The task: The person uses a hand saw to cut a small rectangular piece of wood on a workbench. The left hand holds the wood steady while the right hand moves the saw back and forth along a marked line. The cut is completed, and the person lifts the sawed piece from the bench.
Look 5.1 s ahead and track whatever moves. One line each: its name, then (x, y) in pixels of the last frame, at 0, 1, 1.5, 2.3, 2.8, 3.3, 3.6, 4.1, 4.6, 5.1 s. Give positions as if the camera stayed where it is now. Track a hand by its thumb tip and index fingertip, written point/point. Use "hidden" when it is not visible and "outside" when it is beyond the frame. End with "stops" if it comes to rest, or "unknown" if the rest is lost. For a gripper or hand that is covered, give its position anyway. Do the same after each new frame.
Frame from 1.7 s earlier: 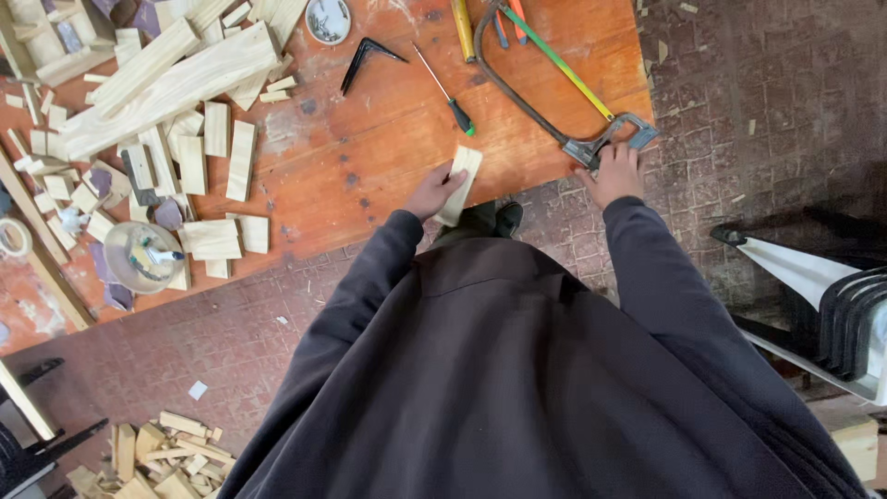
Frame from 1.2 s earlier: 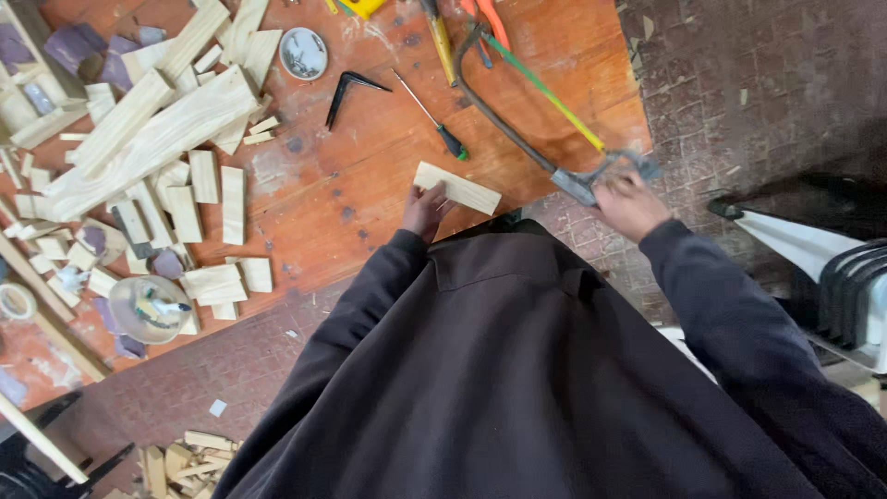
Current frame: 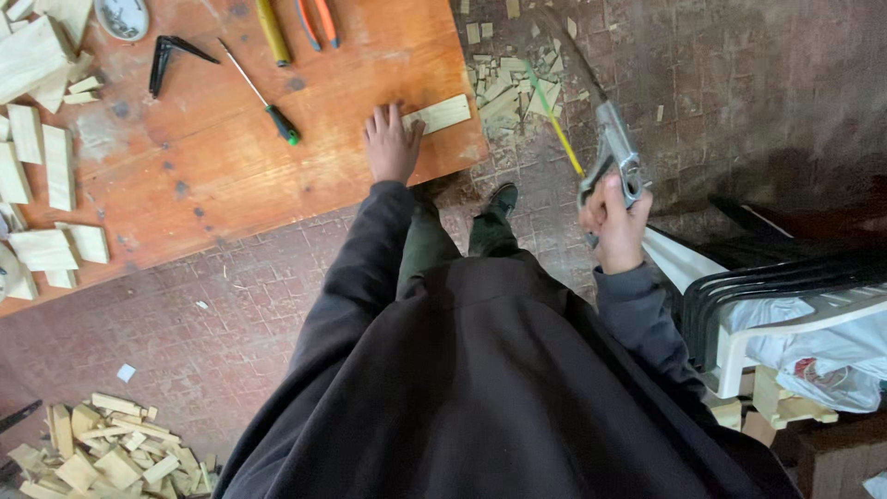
hacksaw with grey handle: (604, 128) (514, 84) (503, 88) (505, 70) (514, 77) (496, 81) (510, 75) (503, 83) (488, 36) (486, 50)
small rectangular wood piece: (435, 118) (416, 124) (416, 123) (413, 119) (412, 118) (413, 128) (416, 125) (415, 132) (414, 111) (416, 131)
left hand: (421, 122)/(400, 106) (467, 67)/(457, 86) (468, 68)/(458, 88) (466, 64)/(454, 86) (463, 62)/(453, 85) (461, 69)/(452, 91) (465, 73)/(456, 94) (459, 74)/(454, 95) (459, 66)/(454, 90) (462, 77)/(455, 95)
right hand: (612, 174)/(609, 212) (504, 142)/(518, 167) (495, 148)/(504, 167) (490, 129)/(490, 148) (496, 129)/(499, 155) (478, 117)/(487, 152) (495, 118)/(497, 134) (495, 125)/(505, 163) (483, 85)/(500, 126) (477, 80)/(492, 110)

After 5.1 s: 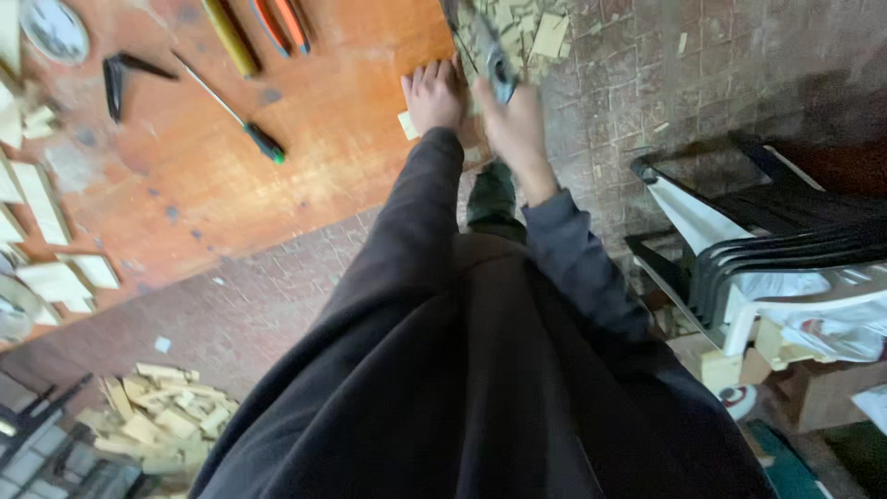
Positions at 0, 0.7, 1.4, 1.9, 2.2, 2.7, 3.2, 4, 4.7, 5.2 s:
hacksaw with grey handle: (485, 44) (481, 47) (526, 100) (498, 55) (516, 98) (493, 40) (493, 78) (472, 19) (490, 63) (482, 45)
small rectangular wood piece: (409, 123) (409, 118) (408, 115) (407, 114) (407, 116) (407, 106) stops
left hand: (456, 55)/(449, 74) (453, 42)/(448, 67) (453, 41)/(447, 66) (455, 46)/(448, 75) (455, 42)/(447, 70) (459, 34)/(447, 62) (454, 34)/(444, 67) (448, 24)/(442, 57) (450, 32)/(447, 66) (451, 32)/(447, 63)
right hand: (476, 82)/(496, 116) (482, 108)/(498, 146) (507, 158)/(517, 194) (495, 114)/(508, 157) (495, 155)/(515, 196) (477, 91)/(490, 120) (482, 139)/(498, 177) (461, 64)/(483, 103) (483, 118)/(485, 138) (478, 95)/(495, 131)

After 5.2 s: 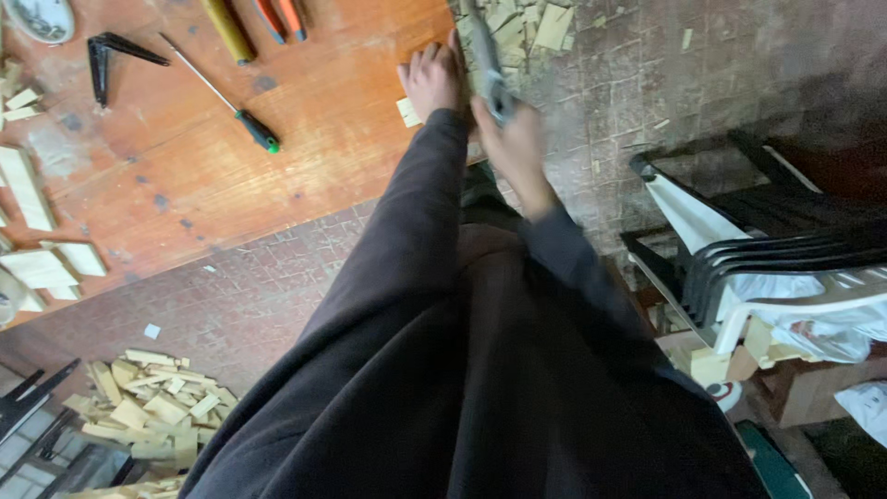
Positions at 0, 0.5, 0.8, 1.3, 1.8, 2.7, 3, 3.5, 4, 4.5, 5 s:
hacksaw with grey handle: (485, 53) (488, 46) (536, 154) (509, 142) (521, 127) (475, 36) (474, 33) (510, 90) (505, 67) (489, 59) (500, 103)
left hand: (454, 37)/(449, 68) (447, 38)/(444, 73) (451, 31)/(442, 62) (444, 31)/(440, 61) (445, 30)/(443, 63) (429, 47)/(424, 21) (457, 23)/outside (467, 13)/outside (447, 23)/outside (442, 23)/outside (437, 15)/outside
right hand: (479, 103)/(495, 139) (489, 110)/(494, 123) (526, 228)/(546, 237) (502, 212)/(532, 221) (504, 181)/(513, 222) (467, 98)/(487, 130) (466, 94)/(484, 122) (501, 175)/(511, 206) (493, 142)/(500, 168) (478, 120)/(499, 161) (486, 173)/(494, 196)

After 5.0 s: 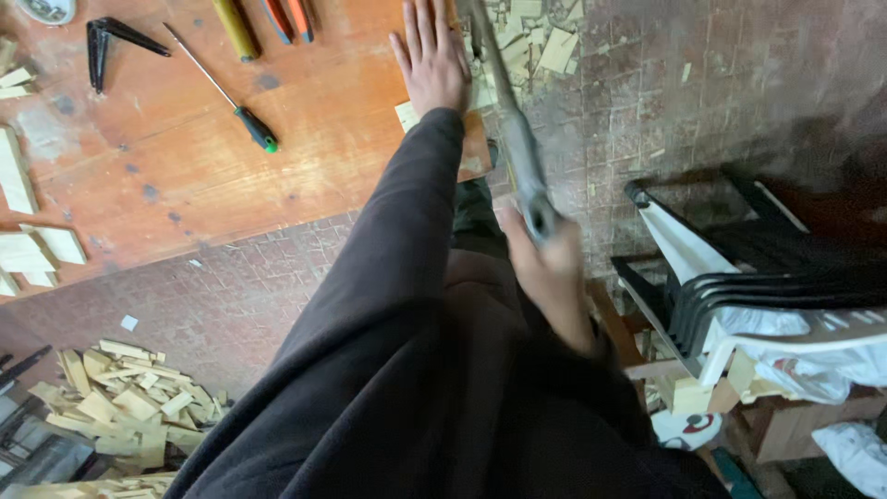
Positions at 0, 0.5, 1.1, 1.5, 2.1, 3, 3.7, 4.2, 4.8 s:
hacksaw with grey handle: (516, 128) (525, 126) (509, 83) (519, 110) (510, 61) (505, 57) (507, 60) (485, 36) (519, 102)
left hand: (456, 34)/outside (457, 31)/outside (452, 40)/(440, 16) (457, 37)/(441, 10) (459, 53)/(449, 21) (460, 47)/(449, 16) (470, 46)/(447, 9) (476, 46)/(463, 66) (475, 37)/(461, 52)
right hand: (496, 195)/(502, 218) (506, 196)/(510, 228) (492, 127)/(495, 148) (497, 170)/(501, 206) (485, 93)/(484, 119) (489, 100)/(498, 129) (492, 114)/(496, 145) (477, 101)/(494, 127) (504, 172)/(510, 210)

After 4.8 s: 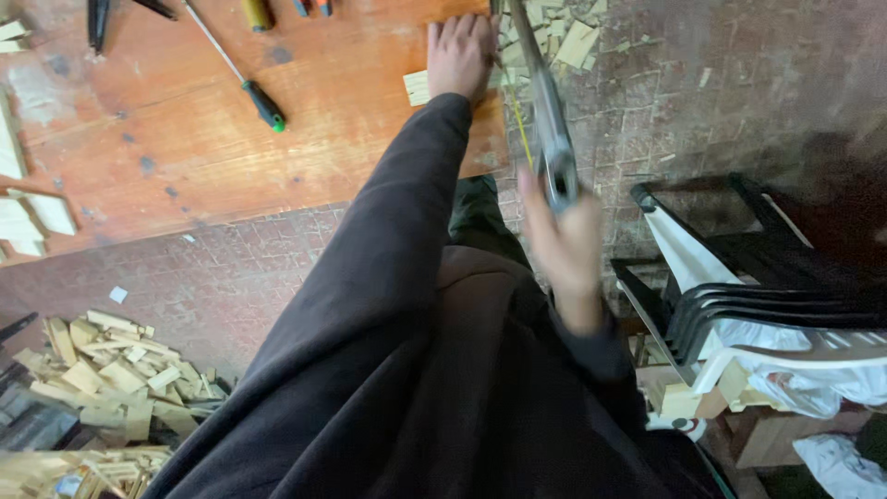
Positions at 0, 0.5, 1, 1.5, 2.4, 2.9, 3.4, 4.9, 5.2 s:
hacksaw with grey handle: (545, 100) (516, 75) (521, 56) (528, 60) (542, 63) (519, 65) (523, 60) (507, 69) (542, 111)
left hand: (497, 26)/(482, 41) (481, 36)/(481, 32) (482, 44)/(481, 34) (484, 45)/(480, 48) unknown
right hand: (523, 173)/(526, 213) (498, 121)/(508, 156) (504, 79)/(510, 111) (506, 89)/(510, 126) (514, 95)/(520, 116) (500, 96)/(506, 122) (504, 96)/(507, 118) (498, 87)/(506, 86) (508, 139)/(513, 177)

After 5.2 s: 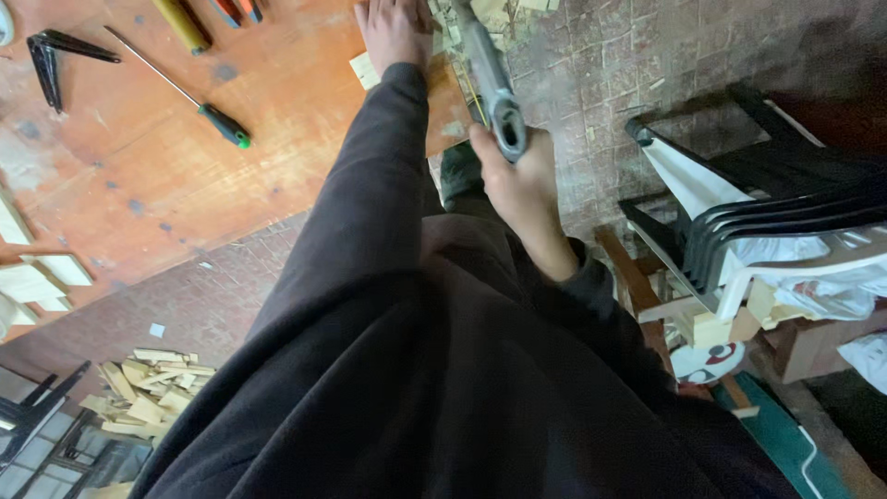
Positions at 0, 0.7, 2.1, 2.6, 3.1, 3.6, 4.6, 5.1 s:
hacksaw with grey handle: (489, 72) (459, 28) (443, 0) (460, 27) outside outside (488, 24) (558, 82)
left hand: (419, 21)/(418, 20) (422, 18)/(415, 18) outside/(414, 3) (419, 5)/(411, 0) outside/(410, 5) (431, 1)/(416, 14) outside/(415, 8) outside/(419, 3)
right hand: (461, 110)/(475, 148) (437, 24)/outside (446, 70)/(454, 65) (459, 97)/(481, 127) (441, 40)/(450, 66) (436, 5)/(456, 45) (477, 82)/(485, 105) (547, 140)/(553, 157)

